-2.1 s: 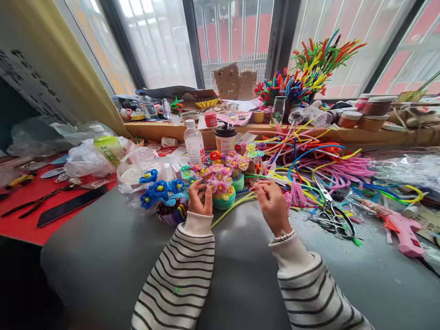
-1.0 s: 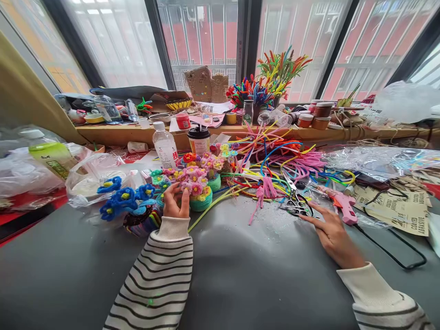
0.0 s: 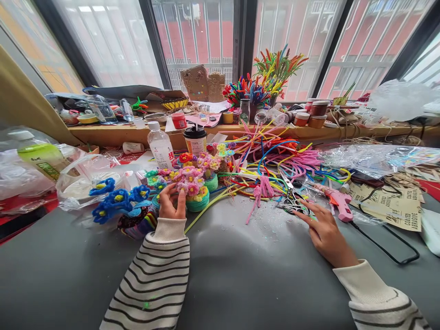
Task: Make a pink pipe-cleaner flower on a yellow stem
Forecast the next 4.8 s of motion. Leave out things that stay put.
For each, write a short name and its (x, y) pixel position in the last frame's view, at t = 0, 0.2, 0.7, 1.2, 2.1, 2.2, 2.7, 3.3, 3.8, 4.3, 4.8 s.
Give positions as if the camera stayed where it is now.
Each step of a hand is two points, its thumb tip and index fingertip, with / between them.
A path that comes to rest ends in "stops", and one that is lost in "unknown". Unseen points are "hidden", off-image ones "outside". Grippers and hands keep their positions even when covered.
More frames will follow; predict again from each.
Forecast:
pink pipe-cleaner flower with stem: (256, 198) (256, 198) (256, 198) (256, 198) (256, 198) (256, 198) (256, 198) (256, 198) (256, 198) (256, 193) (247, 171)
left hand: (184, 193)/(174, 185) (184, 193)/(174, 185) (184, 193)/(174, 185) (184, 195)/(175, 187) (181, 195)/(174, 188) (180, 196)/(173, 188) (166, 199)/(159, 188) (253, 205)/(252, 189) (259, 203)/(255, 204) (259, 196)/(256, 198) (254, 182)/(252, 179)
right hand: (310, 225)/(292, 215) (298, 221)/(292, 218) (291, 214)/(293, 221) (209, 187)/(209, 188) (207, 187)/(204, 187) (209, 187)/(204, 185) (237, 181)/(233, 187) (295, 197)/(289, 200) (298, 190)/(295, 189) (292, 192)/(290, 193) (301, 209)/(298, 204)

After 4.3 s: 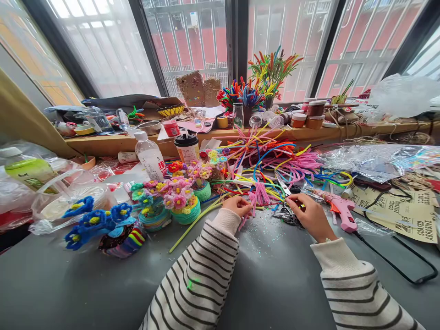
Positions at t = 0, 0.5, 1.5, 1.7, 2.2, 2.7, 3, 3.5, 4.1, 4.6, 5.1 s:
pink pipe-cleaner flower with stem: (250, 203) (239, 180) (235, 184) (239, 182) (245, 181) (238, 177) (240, 178) (233, 178) (237, 178) (232, 178) (241, 178)
small metal scissors: (285, 215) (285, 215) (275, 199) (268, 202) (255, 204) (258, 204) (249, 221) (249, 218) (251, 216) (253, 213) (251, 218)
left hand: (253, 206)/(250, 208) (247, 192)/(245, 188) (246, 189)/(242, 188) (249, 190)/(244, 189) (251, 192)/(247, 189) (241, 186)/(240, 186) (244, 188)/(244, 188) (238, 185)/(236, 186) (242, 186)/(241, 187) (235, 184)/(234, 185) (244, 188)/(244, 189)
right hand: (289, 201)/(287, 202) (300, 220)/(296, 214) (273, 207)/(274, 210) (258, 209)/(262, 212) (246, 213)/(247, 214) (257, 210)/(254, 223) (244, 233)/(251, 236) (242, 223)/(254, 235) (241, 229)/(255, 233) (243, 222)/(258, 233) (241, 226)/(257, 230)

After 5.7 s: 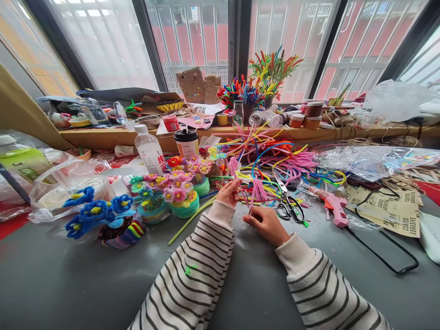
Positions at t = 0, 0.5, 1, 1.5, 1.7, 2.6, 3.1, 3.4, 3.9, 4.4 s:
pink pipe-cleaner flower with stem: (235, 174) (237, 174) (241, 175) (236, 174) (236, 173) (249, 203) (263, 221) stops
small metal scissors: (250, 209) (250, 210) (250, 208) (251, 205) (254, 204) (285, 190) (286, 189) (284, 188) (282, 188) (281, 190)
left hand: (239, 181)/(240, 181) (241, 182)/(241, 182) (244, 183)/(245, 183) (239, 181)/(238, 182) (239, 180)/(238, 181) (249, 204)/(248, 203) (228, 219)/(238, 214) (230, 219)/(240, 214) (228, 211)/(233, 202) (193, 207)/(191, 205)
right hand: (242, 217)/(257, 224) (243, 215)/(256, 226) (241, 216)/(256, 225) (246, 212)/(256, 224) (255, 208)/(254, 223) (280, 191)/(278, 205) (281, 190)/(277, 205) (279, 191)/(276, 205) (278, 192)/(274, 206) (276, 194)/(273, 208)

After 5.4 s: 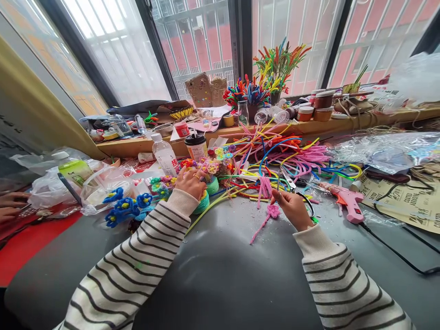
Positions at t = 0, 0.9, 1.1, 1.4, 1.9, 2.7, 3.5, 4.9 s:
small metal scissors: (278, 189) (278, 189) (278, 189) (277, 189) (276, 187) (275, 190) (272, 195) (275, 191)
left hand: (204, 187)/(205, 190) (254, 230)/(256, 216) (250, 222)/(252, 209) (250, 217)/(252, 215) (253, 213)/(252, 217) (242, 202)/(241, 198) (195, 203)/(198, 195) (244, 215)/(252, 207)
right hand: (272, 191)/(273, 206) (272, 193)/(272, 207) (272, 193)/(271, 207) (272, 193)/(272, 208) (271, 192)/(270, 207) (271, 194)/(271, 209) (267, 199)/(270, 212) (269, 196)/(271, 209)

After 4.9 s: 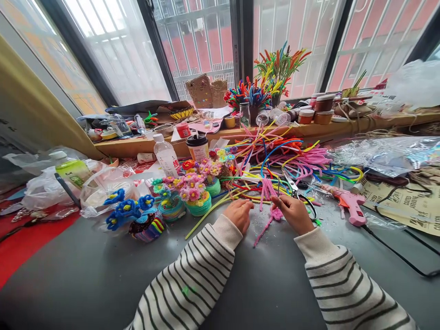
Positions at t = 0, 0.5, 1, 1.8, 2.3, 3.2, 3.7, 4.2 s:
pink pipe-cleaner flower with stem: (272, 218) (272, 218) (272, 218) (272, 218) (272, 218) (272, 185) (268, 195) (245, 179)
small metal scissors: (278, 193) (276, 195) (277, 195) (276, 196) (284, 193) (291, 186) (283, 189) (262, 206)
left hand: (247, 217)/(254, 209) (253, 212)/(260, 202) (212, 206)/(210, 197) (189, 202)/(177, 194) (240, 227)/(240, 221) (267, 195)/(263, 199) (272, 203)/(272, 206) (252, 185)/(251, 185)
right hand: (272, 198)/(274, 211) (271, 198)/(273, 212) (271, 199)/(273, 213) (270, 201)/(273, 214) (276, 195)/(277, 209) (284, 190)/(280, 199) (274, 196)/(274, 202) (264, 210)/(266, 222)

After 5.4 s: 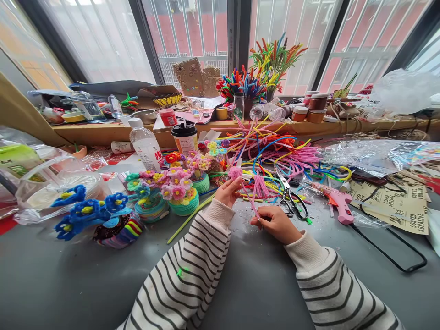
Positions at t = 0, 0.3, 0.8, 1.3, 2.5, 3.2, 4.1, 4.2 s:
pink pipe-cleaner flower with stem: (239, 180) (243, 182) (240, 180) (237, 179) (232, 173) (227, 173) (229, 174) (231, 174)
small metal scissors: (256, 214) (254, 215) (255, 212) (266, 198) hidden (254, 214) stops
right hand: (249, 219)/(262, 230) (249, 224)/(258, 230) (250, 216)/(263, 228) (258, 204)/(260, 218) unknown

